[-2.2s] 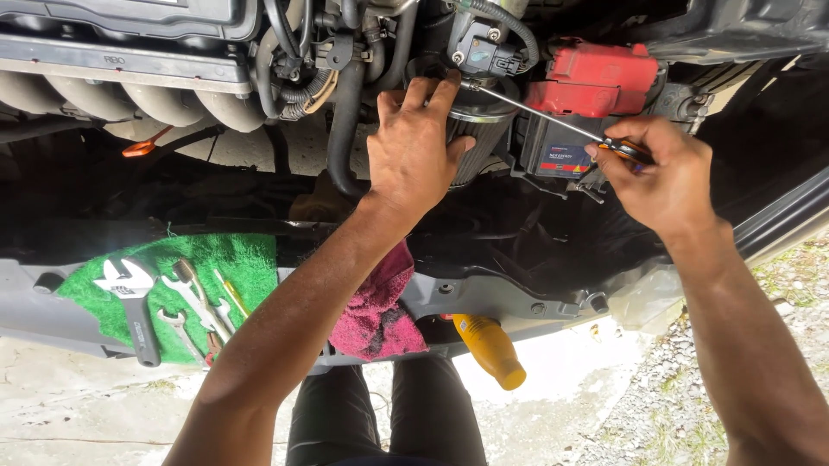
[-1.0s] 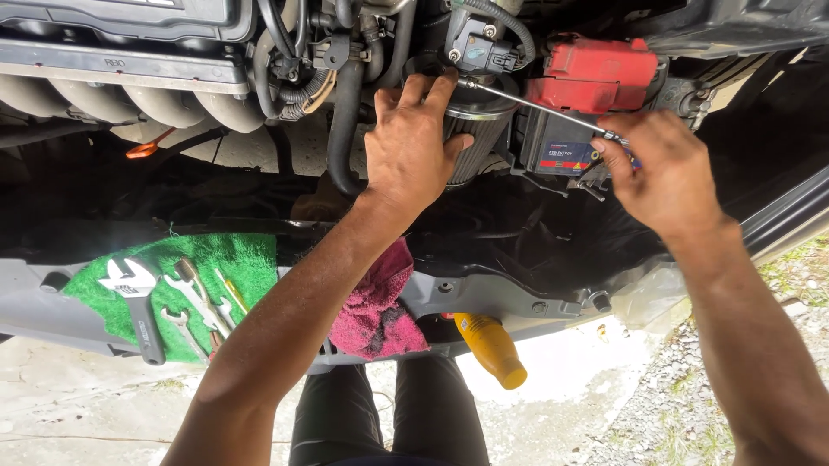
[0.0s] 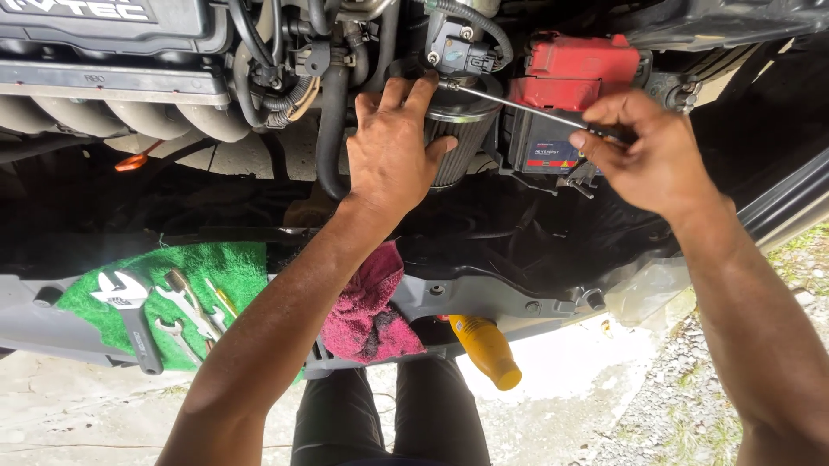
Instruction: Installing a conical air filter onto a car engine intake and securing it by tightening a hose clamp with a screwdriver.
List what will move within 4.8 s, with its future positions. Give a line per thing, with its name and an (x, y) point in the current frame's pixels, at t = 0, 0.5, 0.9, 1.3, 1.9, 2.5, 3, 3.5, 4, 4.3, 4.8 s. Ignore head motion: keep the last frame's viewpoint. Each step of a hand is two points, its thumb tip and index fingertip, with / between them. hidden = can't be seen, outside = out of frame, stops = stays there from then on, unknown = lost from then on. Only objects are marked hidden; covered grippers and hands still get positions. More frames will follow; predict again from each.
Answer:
right hand: (578, 139)/(589, 116) (573, 103)/(582, 107) (573, 115)/(583, 118) (576, 121)/(581, 116) (572, 127)/(586, 117) (571, 124)/(586, 113) (579, 111)/(589, 110) (579, 125)/(584, 115) (565, 111)/(586, 124) (564, 124)/(577, 135) (573, 112)/(585, 110)

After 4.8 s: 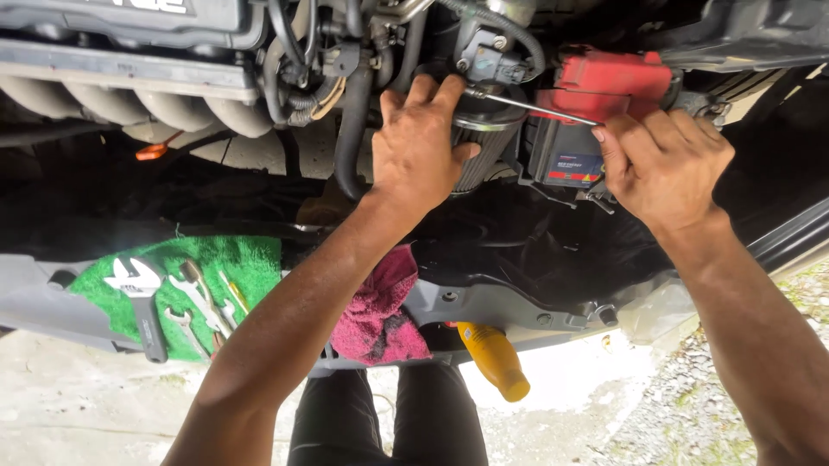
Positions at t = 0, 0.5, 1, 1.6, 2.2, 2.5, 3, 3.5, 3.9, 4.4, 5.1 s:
orange and black handled screwdriver: (573, 118) (570, 121) (572, 116) (573, 131) (572, 122) (575, 123) (570, 124) (571, 113) (565, 130) (594, 195) (321, 310)
left hand: (471, 151)/(457, 87) (472, 152)/(459, 89) (469, 152)/(457, 90) (474, 154)/(459, 88) (470, 155)/(458, 90) (470, 154)/(456, 93) (469, 154)/(456, 89) (469, 151)/(456, 84) (470, 152)/(457, 87) (430, 178)/(407, 134) (337, 312)/(360, 332)
right hand: (603, 125)/(615, 123) (594, 129)/(610, 132) (594, 125)/(617, 135) (599, 151)/(614, 144) (593, 132)/(605, 134) (604, 131)/(619, 122) (592, 135)/(595, 131) (588, 117)/(613, 111) (577, 135)/(603, 171) (597, 230)/(589, 216) (307, 364)/(328, 327)

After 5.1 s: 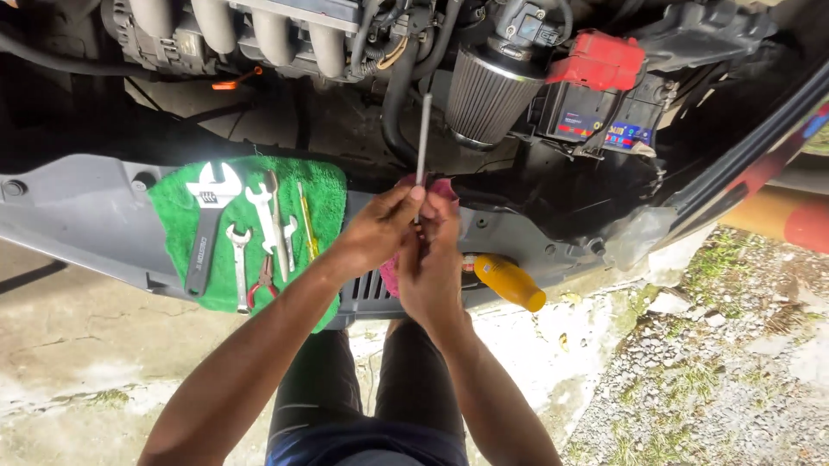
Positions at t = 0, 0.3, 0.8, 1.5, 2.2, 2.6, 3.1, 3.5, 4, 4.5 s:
orange and black handled screwdriver: (420, 181) (366, 190) (368, 184) (360, 193) (342, 180) (343, 175) (343, 179) (346, 174) (347, 178) (376, 184)
pink cleaning rag: (404, 246) (404, 246) (514, 121) (506, 90) (541, 63) (537, 78) (532, 77) (521, 66) (530, 166) (429, 233)
left hand: (433, 182)/(440, 211) (371, 194)/(380, 219) (367, 189)/(372, 212) (357, 195)/(362, 219) (341, 188)/(344, 212) (343, 183)/(346, 208) (343, 182)/(347, 208) (347, 181)/(349, 207) (347, 182)/(353, 205) (376, 191)/(384, 209)
right hand: (408, 223)/(431, 188) (399, 239)/(427, 199) (552, 98)/(555, 90) (527, 59)/(531, 72) (517, 79)/(527, 53) (455, 60)/(490, 61) (532, 52)/(541, 60) (512, 76)/(516, 58) (587, 131)/(570, 157) (425, 230)/(453, 197)

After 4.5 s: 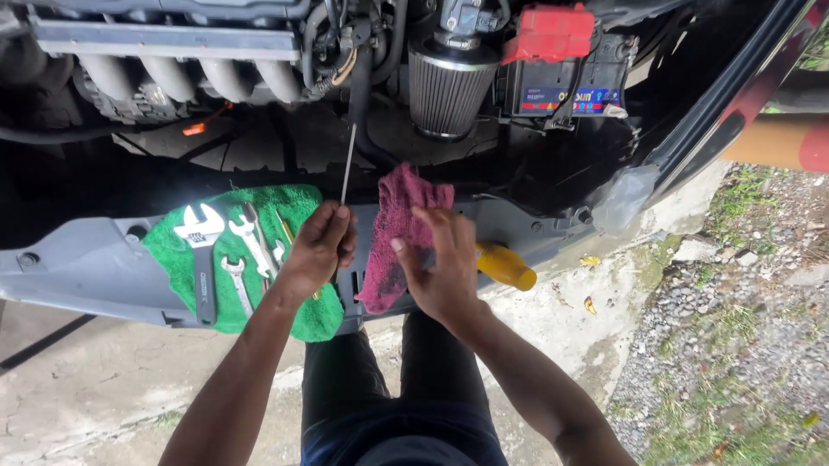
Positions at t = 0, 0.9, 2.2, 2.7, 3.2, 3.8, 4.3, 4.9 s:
orange and black handled screwdriver: (343, 201) (557, 94) (535, 57) (532, 56) (534, 58) (530, 58) (531, 56) (531, 49)
left hand: (344, 208)/(356, 223) (429, 182)/(423, 184) stops
right hand: (391, 240)/(413, 204) (568, 96)/(562, 100) (550, 56)/(561, 79) (547, 57)/(577, 67) (548, 55)/(569, 74) (544, 60)/(568, 71) (546, 59)/(554, 72) (545, 47)/(555, 45)

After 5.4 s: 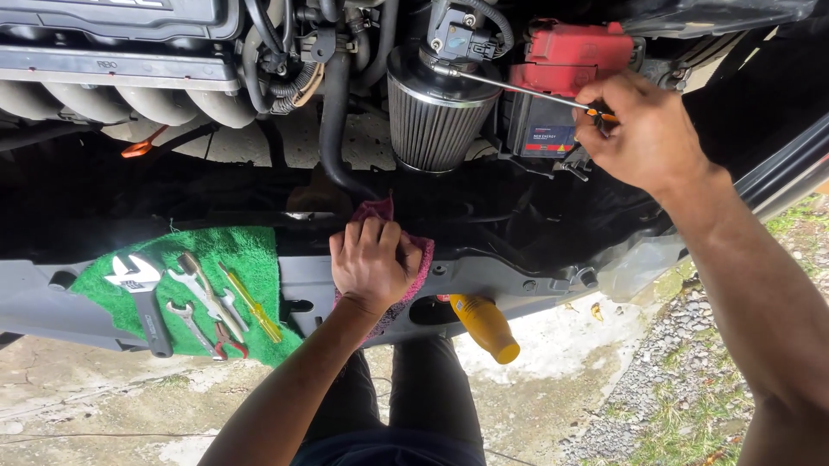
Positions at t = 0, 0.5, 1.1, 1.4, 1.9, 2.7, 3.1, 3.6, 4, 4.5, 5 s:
right hand: (576, 114)/(585, 100) (557, 91)/(577, 87) (577, 117)/(584, 107) (571, 95)/(575, 97) (570, 93)/(583, 89) (590, 101)/(594, 86) (583, 101)/(605, 86) (583, 101)/(603, 95) (585, 112)/(605, 95) (577, 91)/(595, 95) (578, 119)/(594, 101)

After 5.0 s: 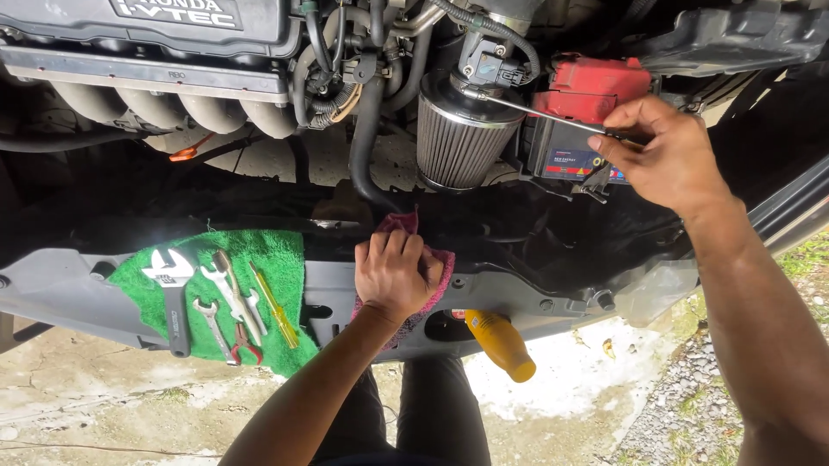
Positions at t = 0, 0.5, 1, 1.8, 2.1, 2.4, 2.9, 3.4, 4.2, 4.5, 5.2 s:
right hand: (593, 141)/(608, 125) (585, 123)/(606, 133) (603, 142)/(618, 127) (598, 119)/(608, 111) (598, 125)/(602, 124) (599, 131)/(621, 117) (591, 122)/(612, 116) (584, 136)/(595, 144) (585, 130)/(611, 127) (588, 123)/(614, 128) (589, 124)/(607, 126)

